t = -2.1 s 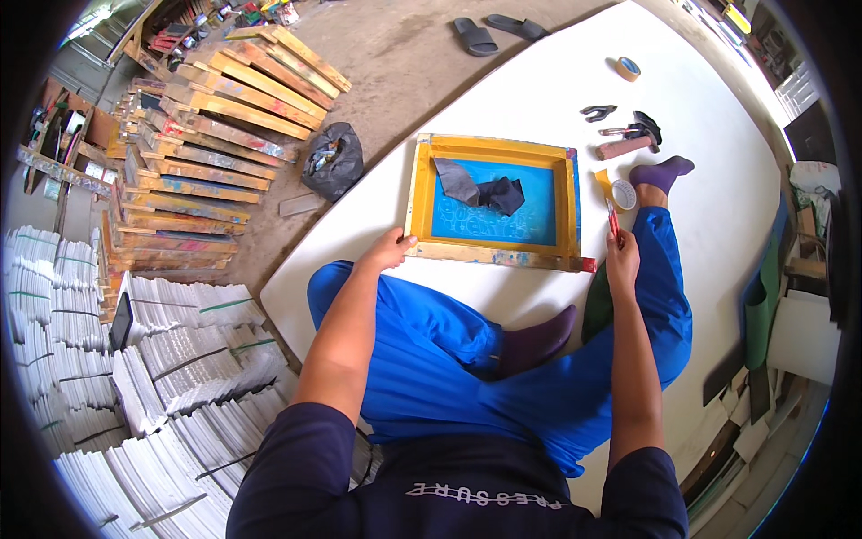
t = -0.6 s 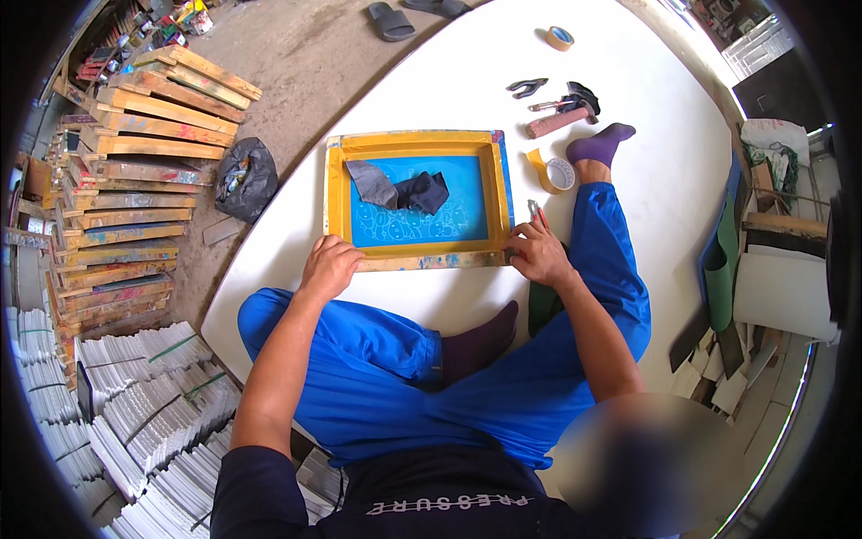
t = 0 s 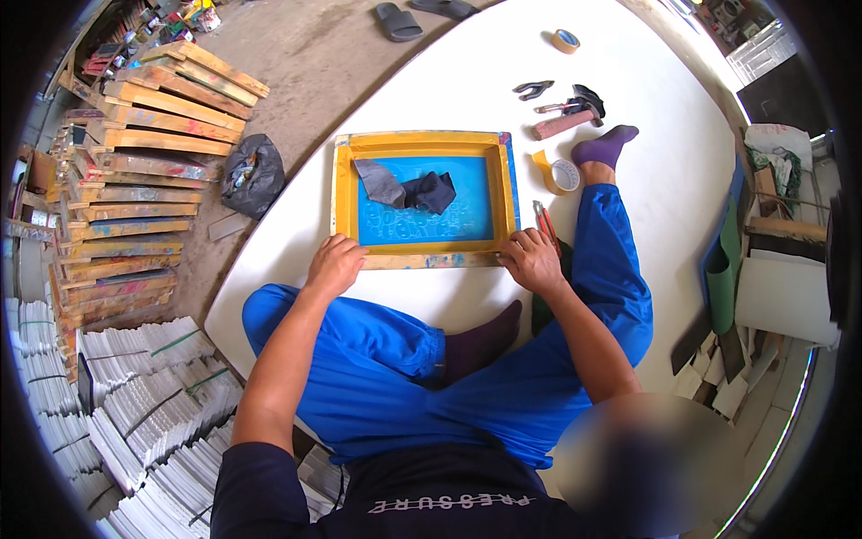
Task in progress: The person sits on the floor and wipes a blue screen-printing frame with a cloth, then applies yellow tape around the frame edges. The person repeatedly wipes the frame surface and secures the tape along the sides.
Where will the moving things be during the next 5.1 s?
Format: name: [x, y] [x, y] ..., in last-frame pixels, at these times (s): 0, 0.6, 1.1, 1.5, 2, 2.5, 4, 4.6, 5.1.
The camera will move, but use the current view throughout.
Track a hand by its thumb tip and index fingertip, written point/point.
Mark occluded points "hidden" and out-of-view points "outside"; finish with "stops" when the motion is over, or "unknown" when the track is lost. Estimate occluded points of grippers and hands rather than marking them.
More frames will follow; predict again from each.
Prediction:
black and gray cloth: [409, 190] [409, 190] [409, 190] [409, 190] [409, 190] [408, 184] [376, 236] [379, 238] [413, 257]
left hand: [362, 259]/[364, 254] [361, 266]/[362, 257] [353, 263]/[358, 253] [353, 254]/[355, 250] [388, 277]/[398, 255] [336, 235]/[328, 229] [351, 238]/[347, 235] [349, 234]/[344, 232] [335, 232]/[335, 231]
right hand: [504, 260]/[506, 248] [508, 263]/[504, 255] [508, 276]/[502, 262] [507, 270]/[502, 256] [486, 272]/[485, 262] [443, 197]/[432, 186] [377, 256]/[381, 255] [375, 256]/[380, 256] [405, 266]/[412, 267]

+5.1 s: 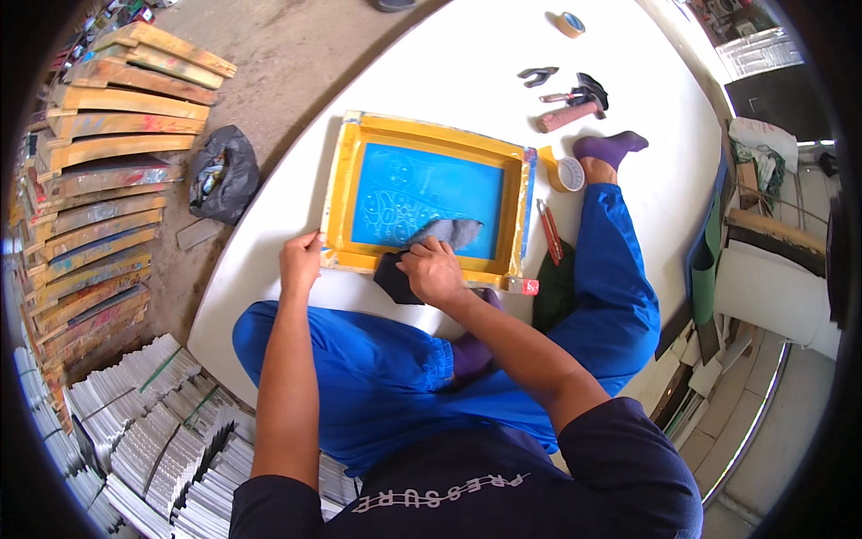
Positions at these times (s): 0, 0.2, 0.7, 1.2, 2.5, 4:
black and gray cloth: [411, 259] [459, 259] [484, 263] [492, 267] [511, 235] [485, 253]
right hand: [402, 267]/[408, 267] [449, 273]/[457, 272] [495, 285]/[496, 278] [507, 297]/[503, 292] [522, 260]/[526, 259] [488, 279]/[486, 273]

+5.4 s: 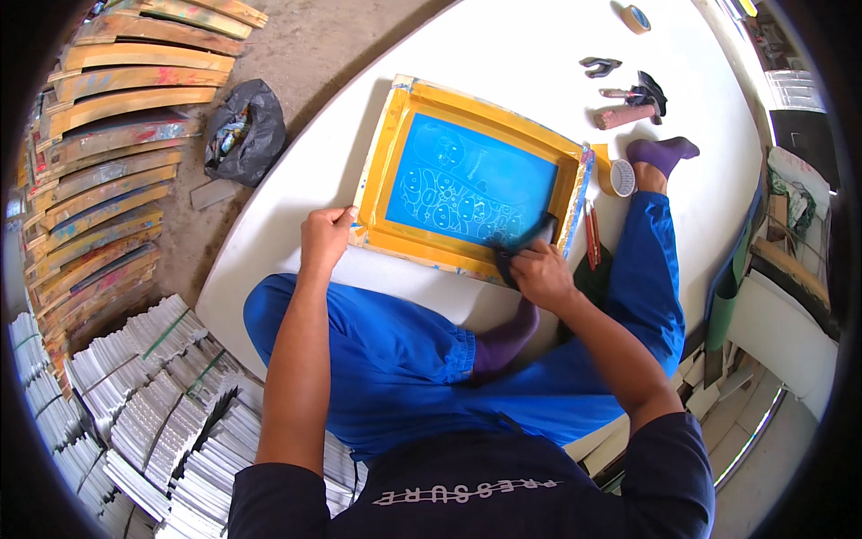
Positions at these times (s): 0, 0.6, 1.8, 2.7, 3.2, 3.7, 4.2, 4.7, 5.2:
black and gray cloth: [519, 247] [518, 247] [509, 251] [532, 244] [417, 205] [538, 246] [547, 250] [556, 185] [526, 212]
left hand: [354, 210]/[350, 213] [357, 208]/[352, 210] [355, 209]/[354, 213] [355, 208]/[354, 213] [358, 210]/[355, 212] [357, 206]/[355, 211] [355, 203]/[351, 212] [355, 204]/[353, 209] [349, 198]/[335, 187]
right hand: [515, 272]/[520, 272] [505, 272]/[512, 271] [497, 265]/[498, 266] [523, 264]/[523, 263] [400, 231]/[404, 231] [513, 278]/[514, 269] [532, 270]/[533, 266] [537, 215]/[542, 211] [494, 200]/[492, 189]

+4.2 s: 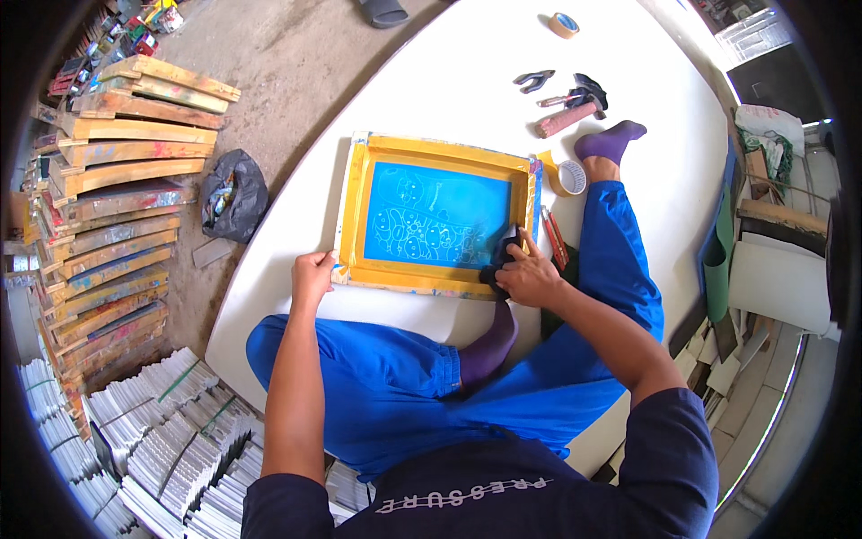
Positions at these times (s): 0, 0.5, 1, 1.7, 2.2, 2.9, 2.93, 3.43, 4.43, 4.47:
wooden screen-printing frame with blue mesh: [439, 216] [436, 216] [427, 209] [387, 192] [406, 191] [422, 198] stops
black and gray cloth: [502, 257] [502, 199] [462, 224] [441, 230] stops
yellow tape roll: [568, 178] [568, 178] [568, 178] [568, 178] [568, 175] [524, 200] [523, 209] [500, 302] [514, 293] [515, 295]
left hand: [335, 250]/[334, 259] [336, 250]/[336, 255] [330, 246]/[318, 238] [377, 285]/[368, 265] [457, 265]/[436, 252] [439, 238]/[427, 230] [447, 233]/[435, 223] [466, 251]/[462, 251] [466, 273]/[459, 274] [468, 274]/[462, 276]
right hand: [505, 284]/[507, 280] [504, 233]/[508, 229] [453, 225]/[450, 216] [472, 216]/[488, 186] [530, 172]/[545, 156] [527, 169]/[520, 173] [525, 174]/[517, 178] [470, 259]/[466, 255] [500, 276]/[500, 268] [502, 276]/[502, 269]

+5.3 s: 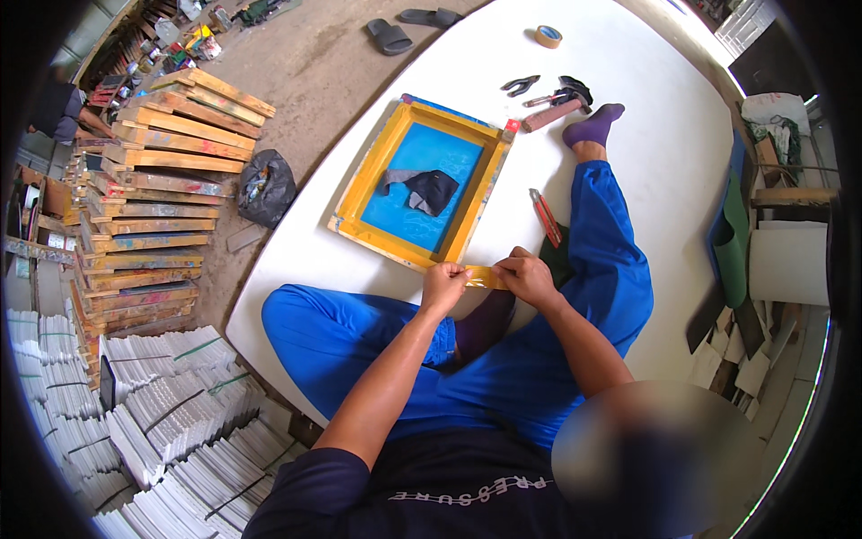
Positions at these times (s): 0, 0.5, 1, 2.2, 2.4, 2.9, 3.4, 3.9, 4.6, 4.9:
yellow tape roll: [506, 278] [504, 281] [503, 278] [501, 278] [501, 277] [488, 268] stops
red utility knife: [545, 217] [545, 217] [545, 217] [483, 294] [481, 294] [512, 260] [528, 224] stops
left hand: [469, 270]/[467, 274] [467, 273]/[463, 277] [461, 271]/[457, 277] [458, 278]/[456, 286] [458, 280]/[456, 287] [431, 265]/[428, 270] [434, 268]/[430, 266] [441, 270]/[438, 266] stops
right hand: [497, 270]/[498, 267] [496, 271]/[498, 269] [514, 233]/[529, 225] [488, 306]/[494, 306] [485, 304]/[492, 305] [518, 262]/[523, 270] [514, 232]/[519, 224] [451, 263]/[455, 257] [453, 261]/[458, 261] [455, 262]/[462, 260]

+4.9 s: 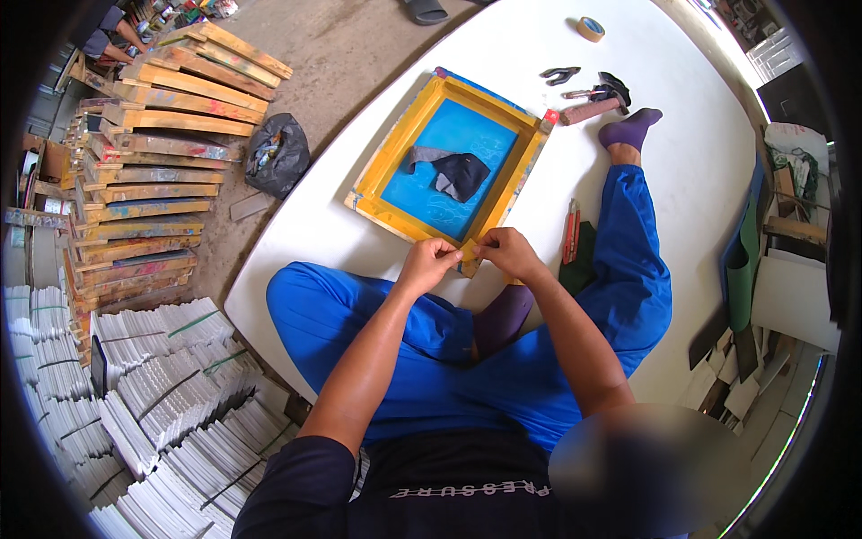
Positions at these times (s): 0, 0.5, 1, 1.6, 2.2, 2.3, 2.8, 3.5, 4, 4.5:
left hand: [461, 252]/[456, 257] [461, 251]/[455, 255] [462, 256]/[452, 257] [460, 257]/[451, 257] [457, 258]/[449, 257] [456, 259]/[449, 257] [460, 259]/[438, 257] stops
right hand: [476, 252]/[483, 250] [477, 249]/[482, 247] [476, 252]/[479, 248] [475, 253]/[481, 248] [477, 247]/[480, 244] [476, 249]/[482, 243] [481, 249]/[495, 238] [479, 250]/[503, 232] [544, 215]/[563, 212] [566, 222]/[578, 219]

